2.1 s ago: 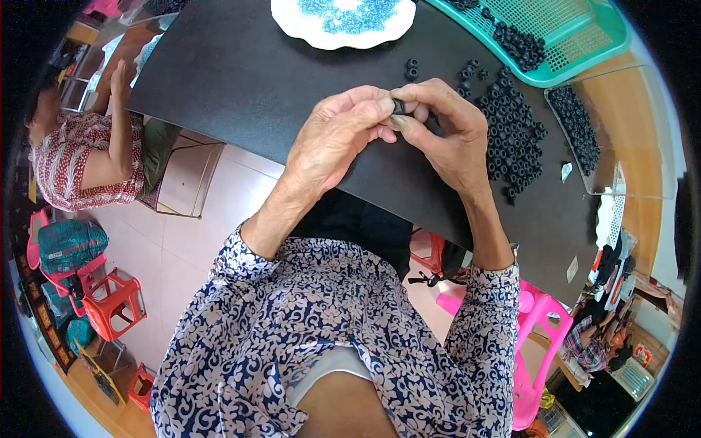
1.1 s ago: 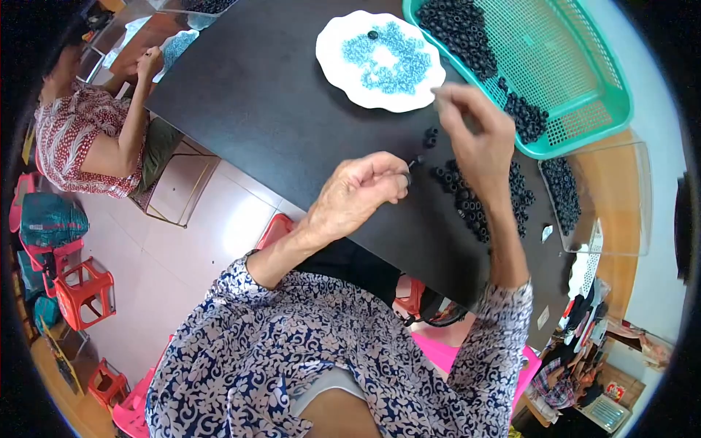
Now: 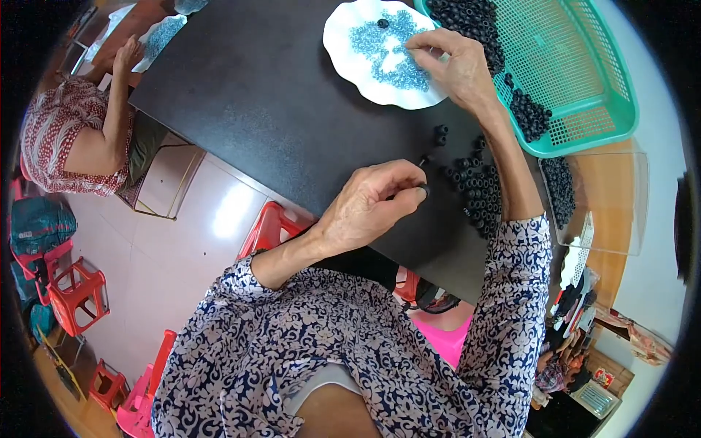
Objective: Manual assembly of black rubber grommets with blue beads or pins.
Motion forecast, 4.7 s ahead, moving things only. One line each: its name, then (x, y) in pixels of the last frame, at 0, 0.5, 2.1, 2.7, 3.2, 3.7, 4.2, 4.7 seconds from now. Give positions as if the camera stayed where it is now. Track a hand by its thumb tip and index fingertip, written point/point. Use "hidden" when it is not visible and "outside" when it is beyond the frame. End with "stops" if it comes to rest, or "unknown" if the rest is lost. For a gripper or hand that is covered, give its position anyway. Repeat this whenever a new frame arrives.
black rubber grommet: (424, 191) (424, 194) (430, 179) (428, 176) (430, 178) (432, 180) (432, 187) (427, 186)
left hand: (420, 194)/(421, 190) (420, 198)/(420, 192) (427, 180)/(432, 177) (423, 175)/(430, 175) (425, 176)/(434, 176) (429, 176)/(437, 176) (426, 185)/(432, 181) (424, 188)/(429, 187)
right hand: (417, 52)/(414, 43) (411, 56)/(408, 48) (437, 193)/(438, 185) (451, 190)/(456, 177) (439, 188)/(441, 178) (435, 190)/(443, 173) (454, 184)/(457, 172) (513, 139)/(513, 130)

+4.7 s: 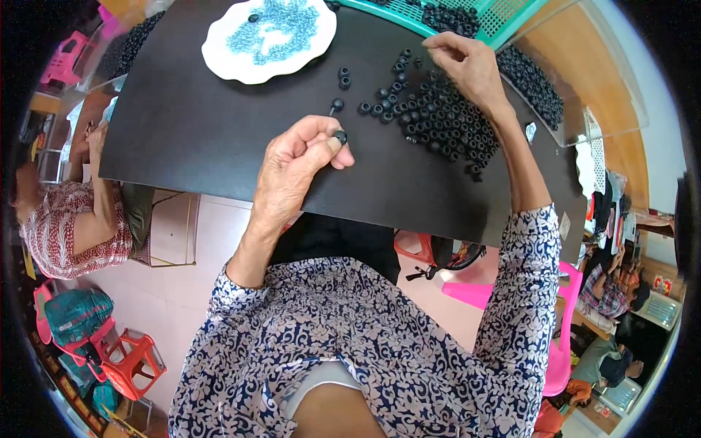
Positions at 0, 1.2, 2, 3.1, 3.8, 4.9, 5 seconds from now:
black rubber grommet: (340, 137) (340, 135) (340, 131) (347, 137) (347, 135) (353, 143) (354, 144)
left hand: (334, 139)/(345, 136) (335, 138)/(343, 134) (335, 135)/(342, 129) (346, 140)/(351, 134) (343, 137)/(350, 131) (350, 143)/(357, 136) (355, 150)/(360, 135)
right hand: (437, 50)/(433, 41) (384, 97)/(377, 84) (367, 145)/(362, 127) (364, 151)/(362, 137) (363, 149)/(359, 132) (364, 151)/(363, 135) (364, 152)/(363, 137)

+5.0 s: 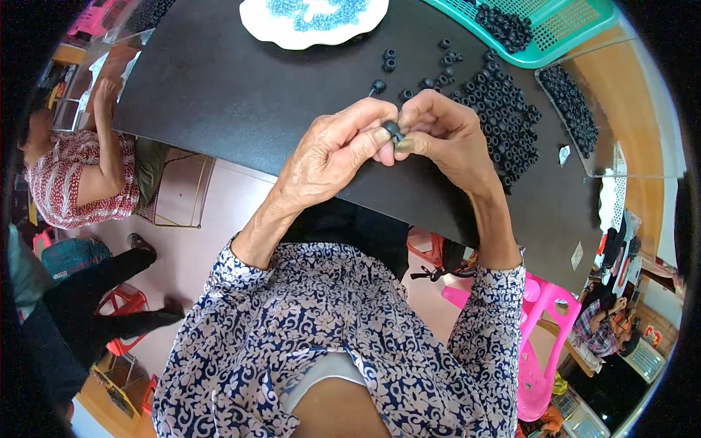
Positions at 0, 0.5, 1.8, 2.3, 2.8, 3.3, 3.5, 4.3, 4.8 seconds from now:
black rubber grommet: (391, 130) (397, 132) (407, 113) (399, 101) (404, 109) (409, 115) hidden hidden hidden
left hand: (392, 136)/(399, 122) (393, 133)/(403, 129) (396, 118)/(405, 128) (394, 101)/(399, 114) (396, 106)/(406, 112) (402, 111)/(408, 125) (389, 107)/(402, 111) (391, 112)/(400, 114) (393, 120)/(401, 120)
right hand: (401, 141)/(402, 124) (403, 144)/(408, 121) (406, 117)/(405, 96) (404, 108)/(399, 90) (399, 117)/(398, 97) (410, 122)/(407, 108) (407, 122)/(406, 104) (529, 82)/(525, 76) (458, 37)/(456, 28)

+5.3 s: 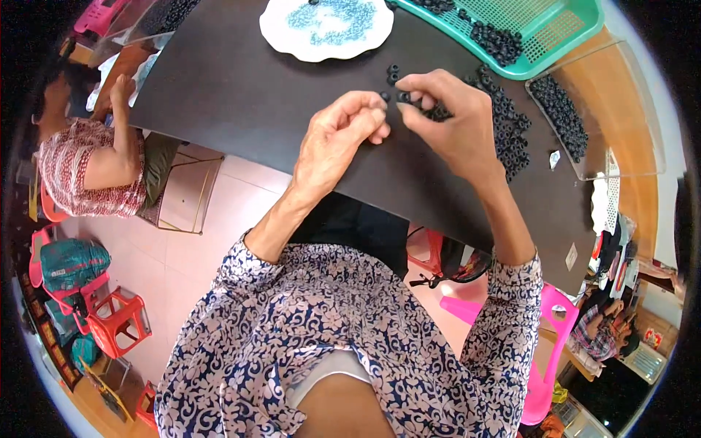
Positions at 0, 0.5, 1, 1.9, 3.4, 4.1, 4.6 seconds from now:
black rubber grommet: (405, 97) (385, 118) (376, 128) (396, 133) stops
left hand: (380, 113)/(387, 114) (373, 115)/(388, 115) (370, 131)/(381, 129) (389, 138)/(393, 132) stops
right hand: (414, 105)/(408, 83) (391, 132)/(389, 108) (398, 92)/(390, 78) (351, 17)/(346, 10) (352, 9)/(346, 7) (339, 29)/(336, 23) (337, 29)/(334, 24)

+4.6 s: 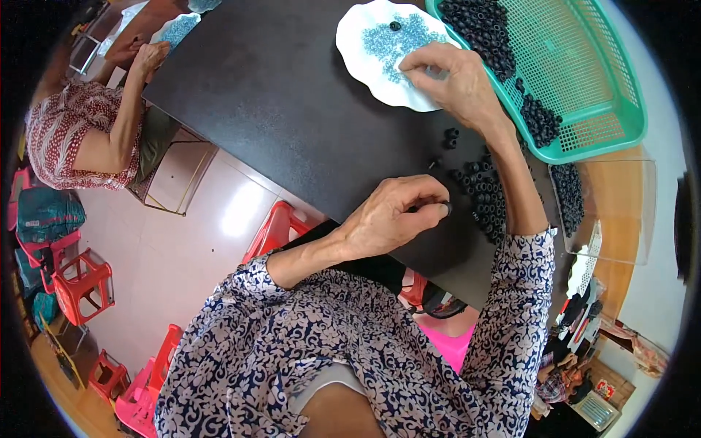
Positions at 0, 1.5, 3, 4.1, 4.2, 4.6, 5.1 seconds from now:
black rubber grommet: (448, 207) (443, 201) (423, 190) (423, 192) (423, 192) (425, 193) (431, 190)
left hand: (441, 213)/(442, 203) (437, 208)/(437, 202) (418, 190)/(426, 193) (419, 192)/(426, 194) (418, 191)/(425, 193) (422, 192)/(427, 195) (427, 189)/(432, 188)
right hand: (414, 70)/(411, 62) (414, 63)/(414, 53) (433, 201)/(434, 186) (497, 167)/(495, 156) (492, 167)/(491, 156) (493, 174)/(496, 163) (437, 208)/(439, 201)

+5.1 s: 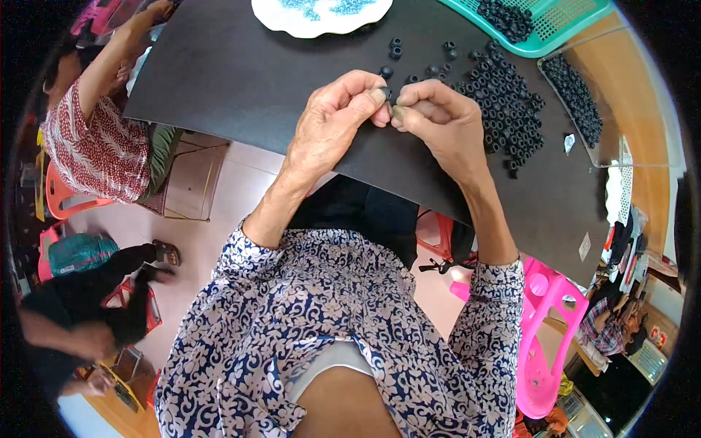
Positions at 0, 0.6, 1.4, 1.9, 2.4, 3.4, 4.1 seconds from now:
black rubber grommet: (386, 94) (392, 92) (395, 96) (403, 103) (405, 111) (405, 106) (415, 127)
small black rubber ring: (394, 104) (409, 99) (404, 100) hidden hidden hidden hidden
left hand: (379, 93)/(388, 93) (385, 91)/(396, 93) (389, 97)/(396, 95) (396, 100)/(406, 102) (400, 106)/(409, 114) (399, 103)/(412, 107) (387, 102)/(392, 112)
right hand: (403, 113)/(401, 104) (415, 109)/(411, 90) (409, 109)/(411, 94) (412, 120)/(415, 95) (411, 121)/(416, 101) (415, 114)/(408, 94) (419, 136)/(419, 122)

